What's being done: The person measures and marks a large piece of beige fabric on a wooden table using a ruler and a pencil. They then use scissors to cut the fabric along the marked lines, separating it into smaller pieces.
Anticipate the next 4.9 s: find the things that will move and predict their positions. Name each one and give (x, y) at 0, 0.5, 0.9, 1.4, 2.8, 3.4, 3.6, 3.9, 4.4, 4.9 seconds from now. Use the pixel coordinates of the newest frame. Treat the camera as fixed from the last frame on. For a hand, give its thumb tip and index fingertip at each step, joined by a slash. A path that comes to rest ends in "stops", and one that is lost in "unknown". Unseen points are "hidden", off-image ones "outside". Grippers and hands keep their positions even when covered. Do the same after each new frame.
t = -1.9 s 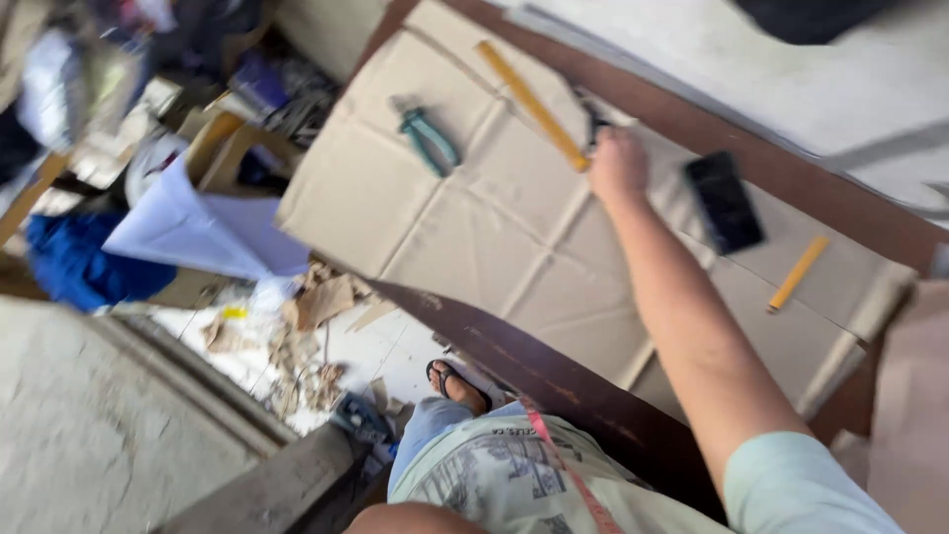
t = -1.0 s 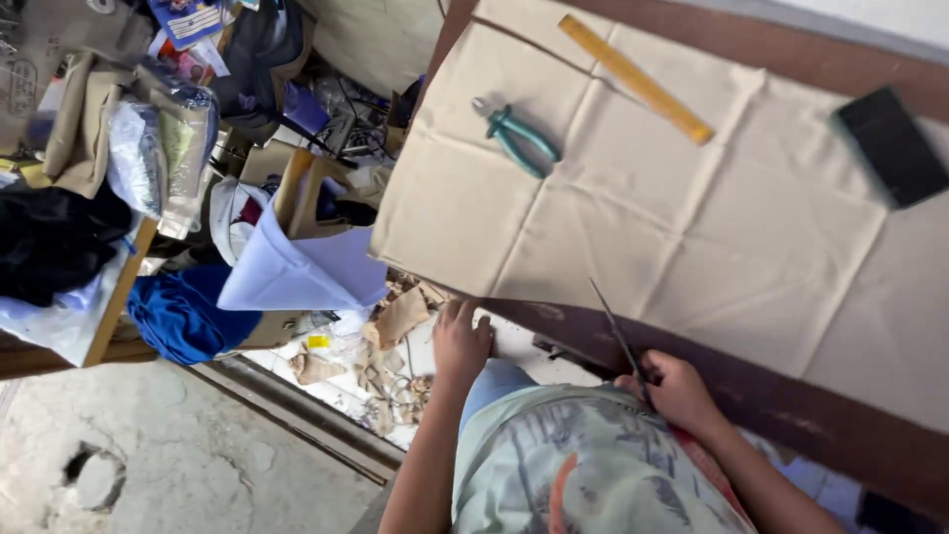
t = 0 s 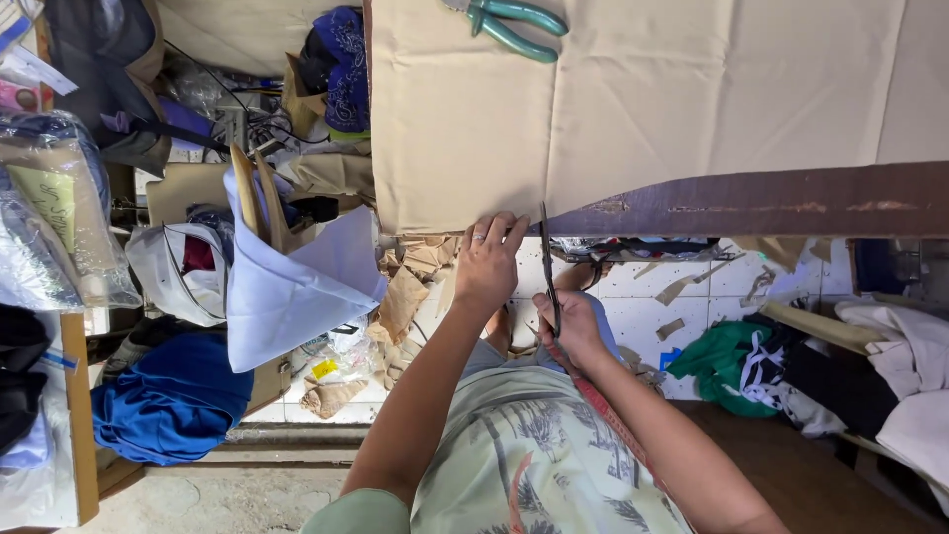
black scissors: (549, 277) (547, 273) (550, 269) (550, 257) (577, 203) (584, 171) (574, 165) (561, 157) (540, 154) (517, 148)
left hand: (509, 251)/(527, 221) (504, 255)/(527, 220) (501, 258)/(527, 220) (500, 258)/(527, 220) (515, 245)/(529, 216) (528, 235)/(532, 216) (536, 229)/(531, 218) (528, 227)/(529, 218) stops
right hand: (532, 294)/(539, 317) (528, 289)/(539, 315) (531, 285)/(543, 314) (530, 274)/(542, 299) (575, 230)/(602, 250) (586, 190)/(623, 202) (585, 186)/(619, 190) (576, 179)/(611, 179) (552, 177)/(586, 175) (521, 168)/(556, 168)

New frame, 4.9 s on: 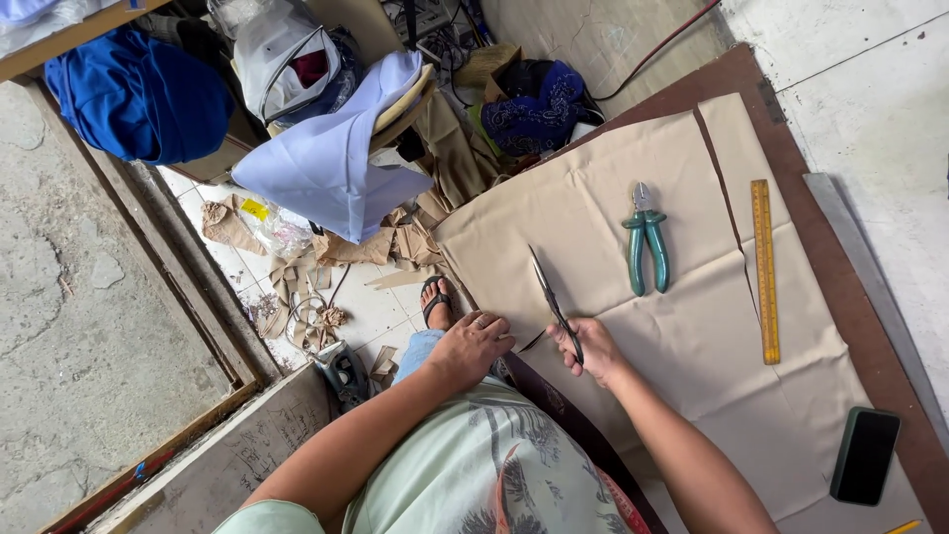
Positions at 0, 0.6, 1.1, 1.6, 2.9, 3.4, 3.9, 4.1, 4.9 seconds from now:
black scissors: (558, 311) (544, 282) (537, 262) (527, 241) outside stops
large beige fabric panel: (697, 393) (697, 393) (697, 393) (697, 393) (697, 393) (693, 422) (719, 456) (687, 416) (640, 336)
small beige fabric offcut: hidden hidden hidden (491, 256) (845, 395) (842, 339) stops
yellow pencil: (903, 528) (903, 528) (903, 528) (903, 528) (903, 528) (903, 528) (903, 528) (903, 528) (744, 504)
left hand: (499, 348)/(508, 344) (496, 345)/(506, 344) (496, 352)/(505, 341) (489, 356)/(511, 341) (878, 426)/(855, 396) outside outside outside (673, 295)/(647, 263)
right hand: (543, 320)/(558, 345) (529, 298)/(546, 323) (523, 273)/(540, 300) (511, 260)/(528, 275) outside outside outside outside (740, 493)/(733, 496)

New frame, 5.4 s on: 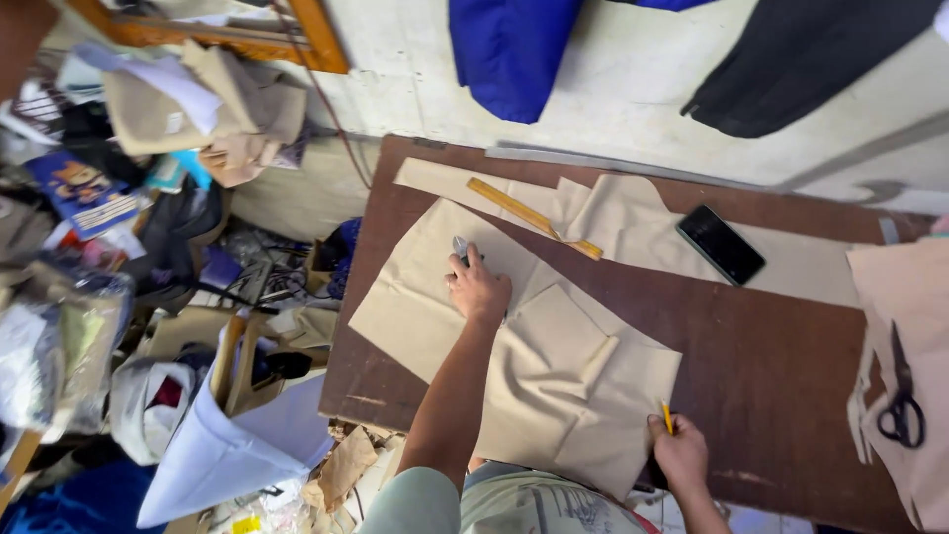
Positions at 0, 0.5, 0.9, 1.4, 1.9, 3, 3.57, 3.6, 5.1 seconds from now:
large beige fabric panel: (512, 349) (513, 349) (512, 351) (511, 345) (508, 350) (478, 342) (478, 342) (478, 342) (488, 327)
yellow pencil: (669, 421) (683, 428) (663, 363) (658, 388) (575, 300) (588, 254) (618, 344) (620, 362) (602, 387)
teal-handled pliers: (464, 255) (557, 231) (653, 244) stops
yellow wooden ruler: (534, 218) (534, 218) (534, 218) (534, 218) (534, 218) (529, 218) (555, 291) (557, 303) (530, 343)
left hand: (497, 278)/(471, 246) (557, 266)/(539, 233) (519, 317)/(511, 310) (647, 452)/(602, 406) (527, 378)/(502, 358) (525, 365)/(507, 318) (527, 366)/(506, 313) (528, 367)/(508, 313) (535, 374)/(521, 302)
right hand: (655, 414)/(656, 431) (667, 416)/(676, 426) (657, 374)/(667, 343) (672, 393)/(651, 380) (573, 313)/(573, 299) (595, 261)/(599, 256) (597, 359)/(599, 352) (597, 376)/(599, 368) (588, 392)/(596, 383)

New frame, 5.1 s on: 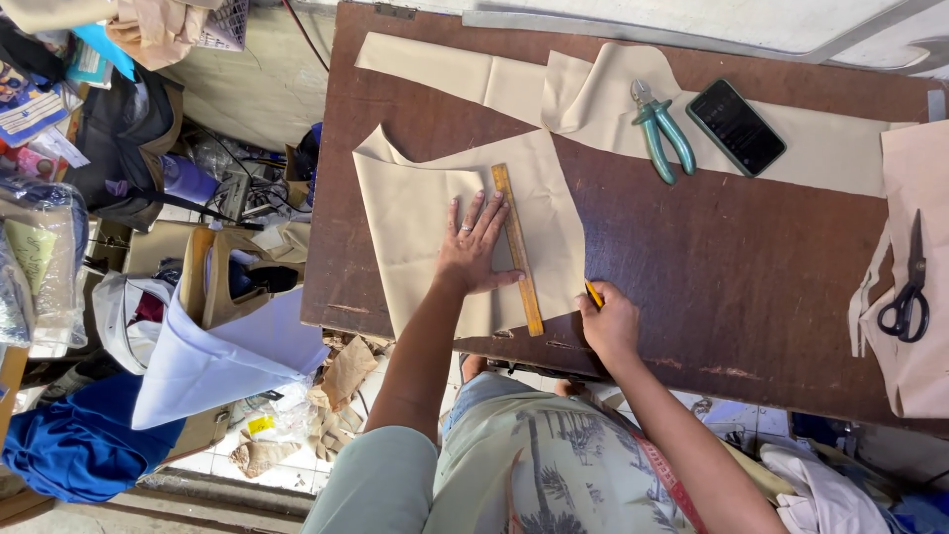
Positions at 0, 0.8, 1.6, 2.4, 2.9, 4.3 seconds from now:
yellow pencil: (595, 294) (551, 297) (533, 202) (559, 307) (595, 246) (633, 289)
yellow wooden ruler: (517, 249) (516, 250) (534, 326) (534, 326) (516, 253) (517, 253)
left hand: (522, 281)/(507, 204) (522, 281)/(505, 205) (492, 266)/(495, 223) (494, 262)/(498, 225) (524, 259)/(547, 201) (529, 280)/(510, 214)
right hand: (579, 299)/(588, 289) (534, 305)/(538, 296) (544, 214)/(534, 203) (578, 322)/(559, 303) (601, 250)/(586, 236) (637, 314)/(634, 297)

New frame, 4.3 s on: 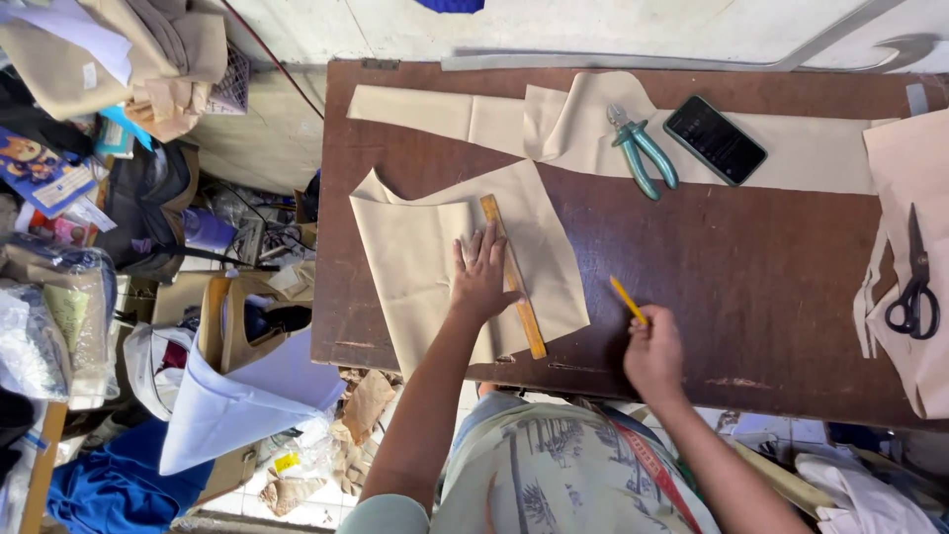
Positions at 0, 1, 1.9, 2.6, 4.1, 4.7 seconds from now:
large beige fabric panel: (470, 267) (468, 248) stops
yellow pencil: (629, 303) (617, 358) (585, 259) (574, 263) (563, 262) (572, 290)
yellow wooden ruler: (513, 276) (567, 331) (552, 319) (553, 320) (563, 334) (563, 332)
left hand: (526, 301)/(502, 240) (507, 299)/(498, 252) (555, 319)/(504, 270) (554, 319)/(505, 269) (554, 317)/(515, 269) (553, 317)/(510, 278)
right hand: (635, 328)/(631, 310) (617, 371)/(612, 369) (582, 274)/(595, 263) (581, 275)/(578, 266) (575, 264)/(562, 256) (593, 292)/(583, 290)

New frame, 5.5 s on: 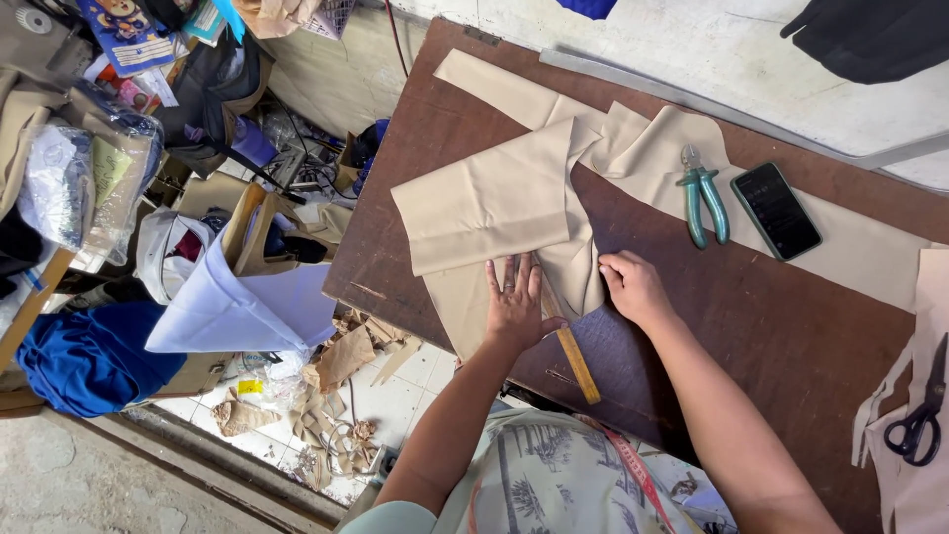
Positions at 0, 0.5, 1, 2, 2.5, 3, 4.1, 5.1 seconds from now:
large beige fabric panel: (501, 237) (503, 233) (503, 238) (504, 233) (504, 233) (504, 233) (504, 233) (567, 292)
yellow pencil: (609, 311) (619, 314) (639, 350) (589, 334) (580, 331) (612, 350) (567, 354) (663, 363)
yellow wooden ruler: (566, 338) (567, 337) (535, 353) (530, 355) (528, 351) (527, 352) (529, 352) (629, 346)
left hand: (567, 327)/(537, 268) (566, 330)/(536, 270) (538, 348)/(506, 284) (533, 354)/(503, 284) (530, 353)/(502, 285) (530, 352)/(502, 284) (530, 354)/(504, 285) (593, 346)/(603, 327)
right hand: (602, 268)/(594, 262) (637, 320)/(628, 311) (655, 377)/(652, 361) (601, 345)/(596, 335) (590, 340)/(589, 333) (640, 369)/(635, 362) (596, 370)/(589, 363) (683, 382)/(690, 366)

